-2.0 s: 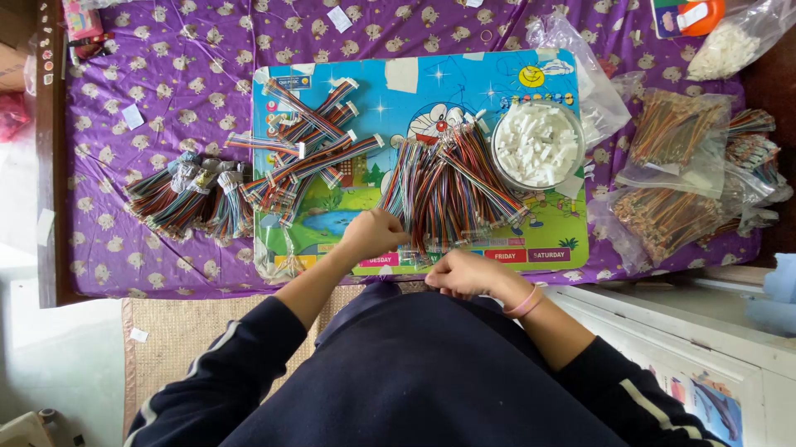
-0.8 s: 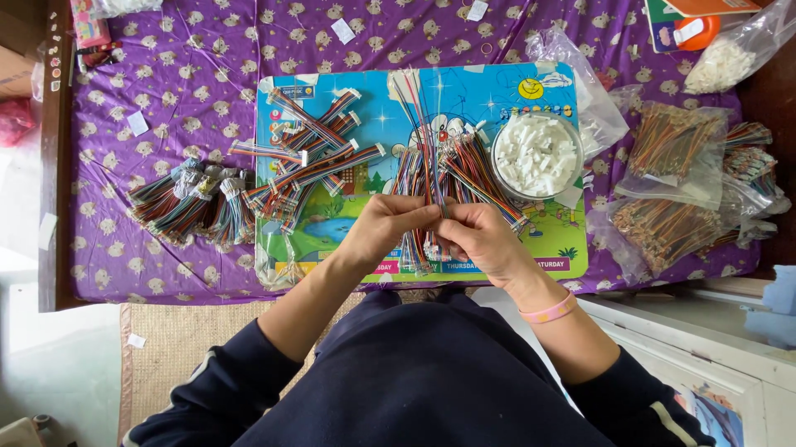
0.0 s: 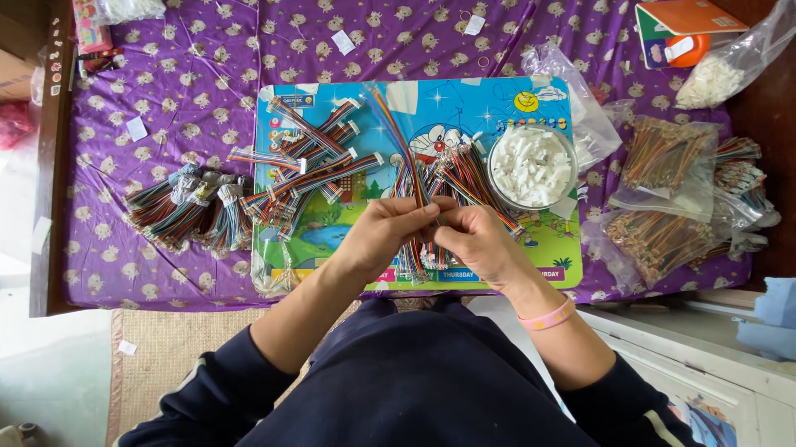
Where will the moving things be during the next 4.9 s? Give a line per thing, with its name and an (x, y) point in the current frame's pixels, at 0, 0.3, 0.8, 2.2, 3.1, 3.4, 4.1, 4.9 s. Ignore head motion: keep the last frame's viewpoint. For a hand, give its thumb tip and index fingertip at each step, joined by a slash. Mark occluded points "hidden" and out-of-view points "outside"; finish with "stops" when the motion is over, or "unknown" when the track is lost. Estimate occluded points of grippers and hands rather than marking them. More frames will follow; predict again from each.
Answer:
multicolored wire harness: (405, 155) (402, 175) (397, 201) (399, 262) (381, 245) (385, 254) (384, 252) (379, 256)
left hand: (437, 206)/(447, 211) (416, 167)/(429, 163) (388, 139)/(405, 137) (445, 227)/(443, 231) (426, 209)/(427, 212) (433, 220)/(436, 220) (432, 226)/(439, 225) (436, 239)/(441, 241)
right hand: (432, 234)/(435, 247) (431, 242)/(435, 255) (422, 272)/(417, 283) (438, 187)/(429, 203) (460, 221)/(446, 179) (443, 225)/(436, 201) (450, 216)/(445, 195) (445, 220)/(434, 212)

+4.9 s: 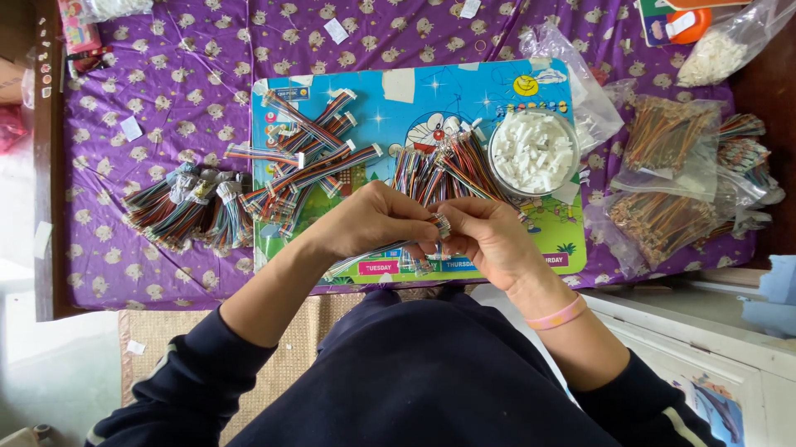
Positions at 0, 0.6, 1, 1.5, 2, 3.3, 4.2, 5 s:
multicolored wire harness: (379, 251) (373, 242) (371, 243) (368, 238) (371, 228) (363, 222) (358, 215) (360, 212)
left hand: (437, 233)/(442, 235) (431, 238)/(436, 234) (431, 237)/(432, 236) (430, 235)/(430, 233) (436, 221)/(441, 234) (420, 200)/(411, 220) (424, 210)/(421, 231) (422, 212)/(419, 224)
right hand: (445, 212)/(433, 204) (449, 225)/(434, 205) (451, 226)/(434, 209) (439, 229)/(435, 221) (446, 220)/(444, 214) (438, 223)/(433, 220) (432, 220)/(428, 214) (439, 216)/(434, 209)

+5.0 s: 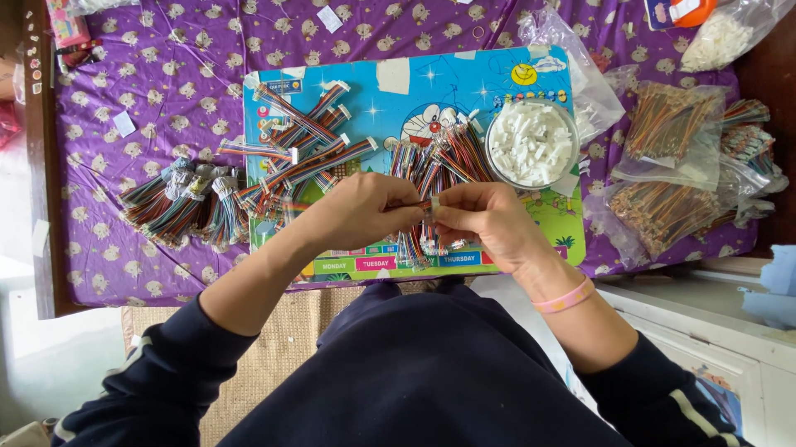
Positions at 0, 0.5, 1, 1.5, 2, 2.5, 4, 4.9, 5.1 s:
multicolored wire harness: (354, 211) (348, 207) (362, 188) (361, 195) (362, 206) (360, 215) (303, 190) stops
handful of white plastic connectors: hidden hidden hidden hidden hidden hidden (543, 128) (456, 170) (460, 169)
left hand: (418, 210)/(415, 222) (422, 203)/(416, 214) (421, 204)/(406, 204) (427, 212)/(413, 211) (426, 203)/(420, 208) (421, 203)/(415, 219) (390, 152)/(391, 148) (437, 188)/(438, 159) (431, 187)/(430, 175)
right hand: (435, 214)/(431, 206) (433, 208)/(430, 202) (446, 201)/(442, 197) (446, 203)/(442, 198) (441, 206)/(438, 199) (437, 210)/(434, 204) (552, 116)/(540, 115) (468, 138)/(434, 139) (459, 150)/(434, 128)

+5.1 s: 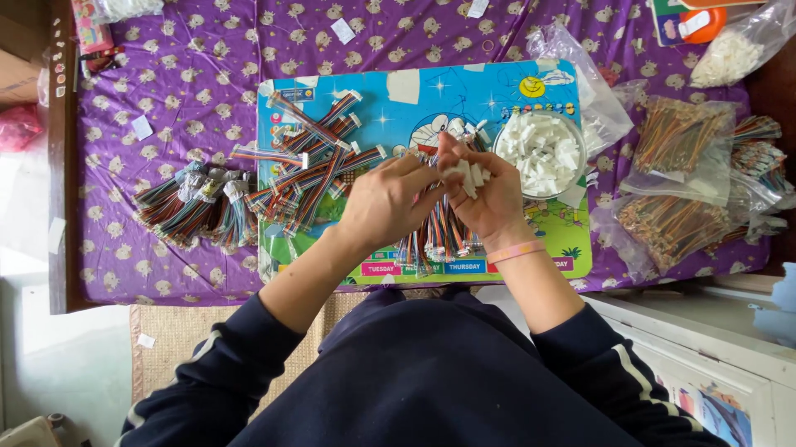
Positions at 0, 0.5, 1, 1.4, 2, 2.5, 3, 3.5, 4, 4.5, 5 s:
multicolored wire harness: hidden (424, 175) (414, 138) (407, 141) (402, 150) (403, 176) (405, 184) (422, 226) (420, 244) (416, 247) (412, 252)
handful of white plastic connectors: (469, 176) (453, 210) hidden hidden hidden hidden hidden hidden hidden hidden hidden
left hand: (441, 192)/(440, 180) (411, 169)/(424, 152) (439, 173)/(443, 195) (436, 180)/(443, 192) (433, 189)/(446, 202) (403, 146)/(416, 153) (399, 132)/(413, 134) (450, 177)/(452, 192) (463, 203)/(449, 231) (463, 208)/(445, 234) (447, 206)/(445, 218)
right hand: (468, 157)/(444, 135) (434, 158)/(413, 191) (436, 201)/(427, 201) (419, 208)/(423, 209) (430, 220)/(436, 223) (435, 248)/(438, 249) (432, 252)/(429, 248) (464, 185)/(452, 182) (435, 186)/(432, 168) (445, 178)/(439, 178) (439, 173)/(421, 174)

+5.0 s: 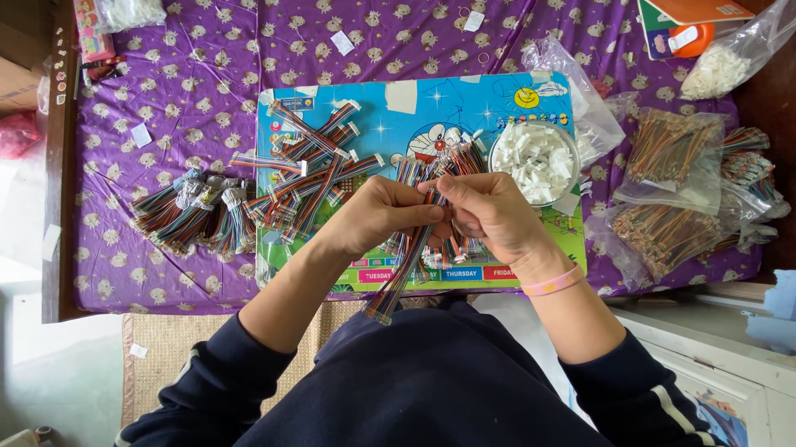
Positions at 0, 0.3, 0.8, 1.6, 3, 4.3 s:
left hand: (442, 212)/(440, 224) (445, 203)/(446, 211) (441, 200)/(445, 209) (440, 207)/(440, 213) (438, 214)/(438, 219) (440, 215)/(438, 219)
right hand: (434, 180)/(417, 181) (430, 174)/(423, 177) (442, 177)/(436, 177) (440, 184)/(430, 186) (436, 185)/(431, 183) (446, 186)/(429, 193)

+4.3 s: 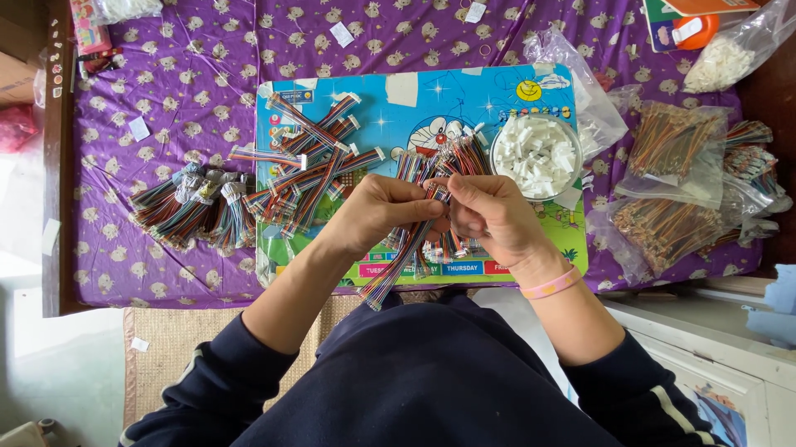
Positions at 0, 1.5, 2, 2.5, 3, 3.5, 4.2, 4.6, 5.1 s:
multicolored wire harness: (405, 251) (405, 252) (397, 241) (392, 238) (384, 230) (398, 245) (396, 238) (393, 230) (387, 230)
left hand: (444, 208)/(442, 213) (446, 206)/(447, 209) (454, 197)/(457, 208) (443, 198)/(444, 203) (426, 193)/(429, 200) (445, 218)/(446, 224) (442, 212)/(444, 218) (435, 205)/(437, 214) (436, 207)/(438, 213)
right hand: (450, 179)/(433, 187) (425, 182)/(420, 177) (441, 169)/(429, 172) (444, 173)/(432, 190) (469, 189)/(442, 175) (448, 181)/(437, 172) (448, 177)/(435, 172) (452, 183)/(441, 172) (445, 201)/(432, 193)

